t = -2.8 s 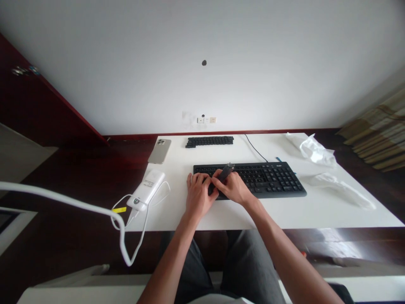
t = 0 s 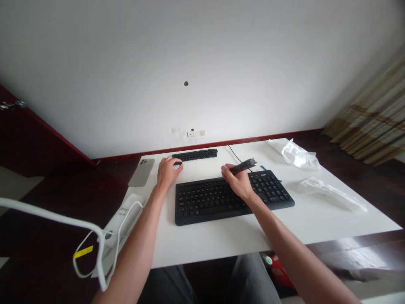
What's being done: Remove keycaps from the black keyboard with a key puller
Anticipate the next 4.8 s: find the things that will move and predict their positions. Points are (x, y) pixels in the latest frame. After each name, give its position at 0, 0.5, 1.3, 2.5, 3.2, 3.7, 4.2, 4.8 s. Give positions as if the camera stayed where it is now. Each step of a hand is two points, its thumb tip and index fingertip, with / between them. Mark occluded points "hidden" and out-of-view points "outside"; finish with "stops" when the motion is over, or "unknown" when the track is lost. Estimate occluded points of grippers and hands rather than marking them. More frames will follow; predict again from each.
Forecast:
black key puller: (241, 167) (232, 165) (228, 165) stops
black keycap: (177, 164) (177, 164) (178, 165) (182, 168) (187, 167) (184, 165) (180, 164) (178, 162)
left hand: (182, 164)/(182, 162) (181, 165)/(182, 163) (181, 166)/(183, 164) (189, 169)/(188, 169) (186, 169)/(187, 168) (183, 166)/(185, 166) (181, 165)/(183, 164) (183, 163)/(183, 164)
right hand: (223, 165)/(226, 177) (217, 160)/(222, 168) (213, 162)/(220, 170) stops

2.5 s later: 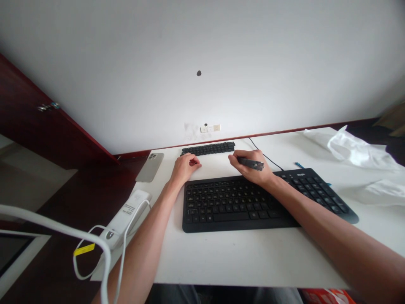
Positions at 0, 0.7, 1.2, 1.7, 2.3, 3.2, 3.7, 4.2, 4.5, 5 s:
black key puller: (249, 163) (250, 162) (249, 163) (247, 164) (249, 162) (239, 169) (240, 169) (241, 166) (250, 158) (232, 169)
black keycap: (192, 164) (197, 163) (195, 160) (190, 159) (188, 157) (186, 157) (188, 158) (186, 156) (190, 159) hidden
left hand: (201, 165)/(199, 165) (197, 165)/(197, 163) (193, 162)/(196, 161) (191, 161)/(193, 159) (193, 157)/(194, 159) (189, 158)/(189, 156) (191, 160)/(192, 159) (189, 156)/(190, 156) (190, 167)/(191, 165) (230, 230)/(218, 207)
right hand: (230, 156)/(240, 167) (230, 157)/(240, 167) (230, 157)/(241, 167) (230, 158)/(240, 167) (229, 157)/(239, 167) (224, 169)/(229, 175) (224, 169)/(230, 175) (224, 165)/(229, 174) (231, 158)/(232, 161) (215, 180)/(227, 187)

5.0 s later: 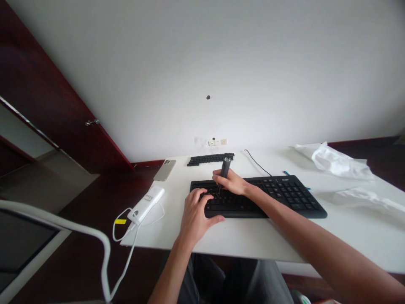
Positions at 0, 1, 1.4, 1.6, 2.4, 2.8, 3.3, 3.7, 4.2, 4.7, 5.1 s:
black key puller: (225, 170) (222, 179) (222, 178) (222, 179) (220, 182) (216, 181) (217, 179) (215, 178) (217, 176) (212, 179) (216, 175)
left hand: (224, 218)/(215, 199) (221, 218)/(213, 201) (220, 217)/(214, 201) (220, 217)/(214, 201) (219, 216)/(213, 203) (221, 217)/(214, 206) (221, 217)/(214, 208) (220, 217)/(215, 202) stops
right hand: (212, 177)/(221, 183) (215, 193)/(218, 199) (214, 193)/(218, 200) (214, 194)/(218, 201) (216, 193)/(220, 200) (216, 194)/(223, 201) (215, 193)/(222, 201) (214, 194)/(220, 200) (213, 193)/(218, 196) (209, 195)/(216, 204) (211, 192)/(215, 196)

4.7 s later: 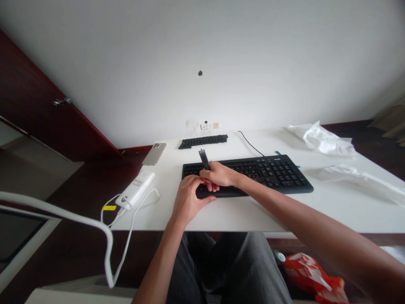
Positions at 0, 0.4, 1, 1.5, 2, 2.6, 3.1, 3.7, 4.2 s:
black key puller: (205, 160) (210, 156) (216, 152) (225, 145) stops
left hand: (212, 197)/(208, 186) (213, 197)/(209, 184) (206, 186)/(209, 182) (203, 170)/(205, 170) (193, 150)/(196, 149) (190, 152)/(194, 150) (194, 153)/(195, 151) (192, 152)/(195, 151) (191, 153)/(195, 148)
right hand: (202, 177)/(210, 185) (204, 174)/(208, 177) (209, 166)/(216, 170) (214, 151)/(218, 157) stops

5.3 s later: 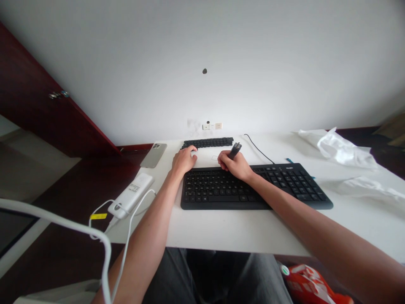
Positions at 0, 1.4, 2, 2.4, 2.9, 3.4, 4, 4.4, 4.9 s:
black key puller: (234, 152) (237, 151) (239, 149) (238, 148) (235, 149) (242, 154) (234, 161) stops
left hand: (193, 157)/(197, 152) (199, 152)/(200, 147) (215, 156)/(214, 161) (215, 154)/(213, 158) (209, 167)/(211, 165) (225, 209)/(219, 190) stops
right hand: (221, 158)/(221, 165) (220, 153)/(219, 157) (222, 144)/(229, 152) (225, 142)/(231, 150) (221, 146)/(224, 151) (225, 152)/(228, 160) (221, 169)/(223, 174) stops

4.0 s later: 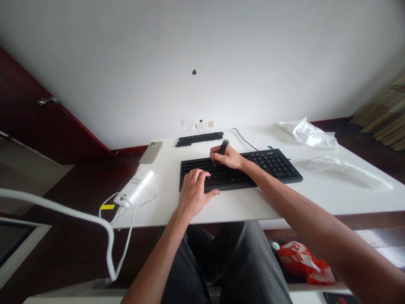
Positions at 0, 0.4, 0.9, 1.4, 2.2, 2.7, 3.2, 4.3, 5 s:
black key puller: (222, 149) (222, 149) (221, 149) (221, 151) (223, 154) (222, 154) (222, 155) (221, 154) (223, 161)
right hand: (212, 157)/(214, 161) (212, 157)/(215, 162) (211, 157)/(214, 162) (209, 159)/(211, 169) (211, 167)/(214, 176) (209, 167)/(212, 176) (210, 169)/(213, 177) (210, 170)/(214, 177) (212, 175)/(218, 181)

